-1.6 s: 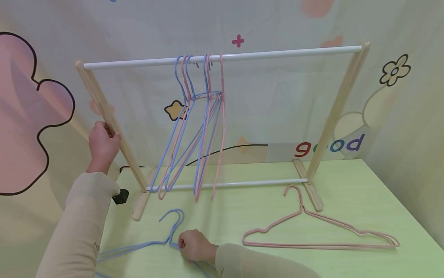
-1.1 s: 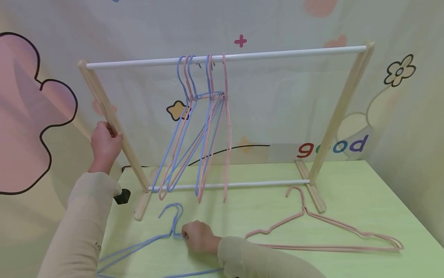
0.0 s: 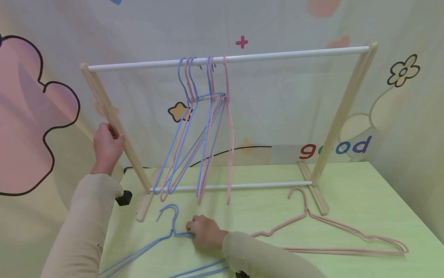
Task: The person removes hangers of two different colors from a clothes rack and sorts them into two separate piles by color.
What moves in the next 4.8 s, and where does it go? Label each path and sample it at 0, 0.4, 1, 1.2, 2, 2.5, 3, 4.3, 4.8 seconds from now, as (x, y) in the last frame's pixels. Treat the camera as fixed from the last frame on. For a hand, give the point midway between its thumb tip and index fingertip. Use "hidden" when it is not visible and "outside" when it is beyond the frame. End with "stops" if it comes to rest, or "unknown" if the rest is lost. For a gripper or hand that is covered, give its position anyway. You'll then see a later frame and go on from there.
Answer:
pink wire hanger: (231, 137) (231, 137) (231, 137) (231, 137) (231, 137) (234, 131) (258, 129) (342, 174) (330, 210)
right hand: (197, 229) (199, 229) (215, 203) (224, 191) (236, 133) (232, 128) (262, 130) (355, 174) (350, 206)

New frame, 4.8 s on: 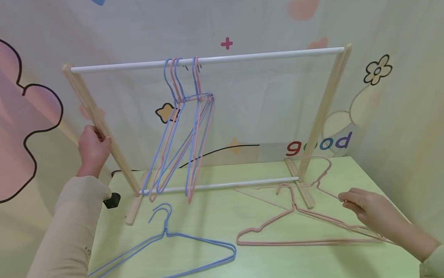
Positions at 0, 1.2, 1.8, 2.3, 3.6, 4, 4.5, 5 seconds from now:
pink wire hanger: (314, 202) (303, 226) (299, 223) (300, 224) (297, 226) stops
pink wire hanger: (201, 135) (201, 135) (201, 135) (201, 135) (201, 135) (201, 135) (200, 136) (206, 127)
right hand: (332, 198) (326, 208) (313, 207) (317, 209) (246, 152) (216, 134) (199, 132) (204, 122)

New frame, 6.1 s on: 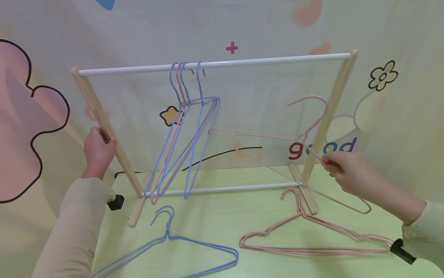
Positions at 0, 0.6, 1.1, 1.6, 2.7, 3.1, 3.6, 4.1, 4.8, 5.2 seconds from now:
pink wire hanger: (295, 159) (312, 210) (313, 231) (307, 230) (303, 230) stops
right hand: (320, 167) (333, 197) (337, 218) (333, 219) (322, 219) (328, 218) (305, 183) (254, 147) (201, 129) (197, 128)

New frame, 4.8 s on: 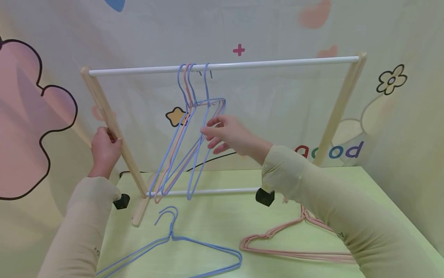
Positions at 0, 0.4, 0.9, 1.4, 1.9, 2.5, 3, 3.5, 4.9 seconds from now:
blue wire hanger: (204, 138) (205, 135) (223, 129) (270, 137) (286, 157) (247, 214) (209, 240) (182, 249) (172, 255)
right hand: (208, 130) (203, 129) (223, 133) (281, 147) (310, 159) (273, 197) (238, 217) (211, 226) (194, 203)

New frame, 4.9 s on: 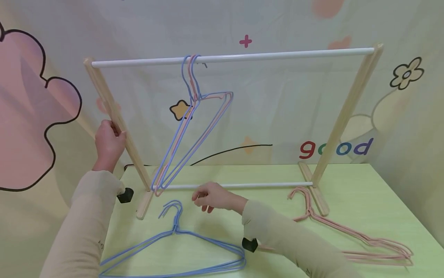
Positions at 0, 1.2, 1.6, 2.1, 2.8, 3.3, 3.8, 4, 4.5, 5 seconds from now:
blue wire hanger: (197, 130) (197, 132) (205, 117) (255, 120) (285, 148) (261, 196) (222, 227) (205, 236) (180, 244) (176, 247)
right hand: (198, 198) (190, 132) (198, 131) (259, 150) (323, 161) (298, 186) (263, 209) (247, 214) (220, 223) (212, 226)

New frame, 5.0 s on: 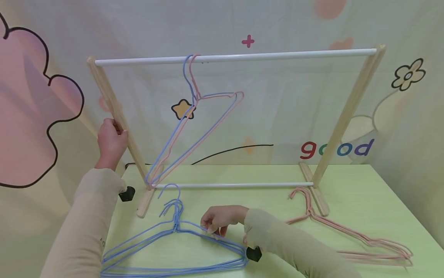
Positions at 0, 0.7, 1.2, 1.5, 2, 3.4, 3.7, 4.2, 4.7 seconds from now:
pink wire hanger: (197, 130) (197, 130) (197, 130) (197, 130) (197, 130) (237, 141) (267, 157) (296, 187) (311, 218)
right hand: (212, 225) (209, 227) (201, 202) (198, 173) (192, 136) (239, 152) (280, 169) (322, 187) (336, 206)

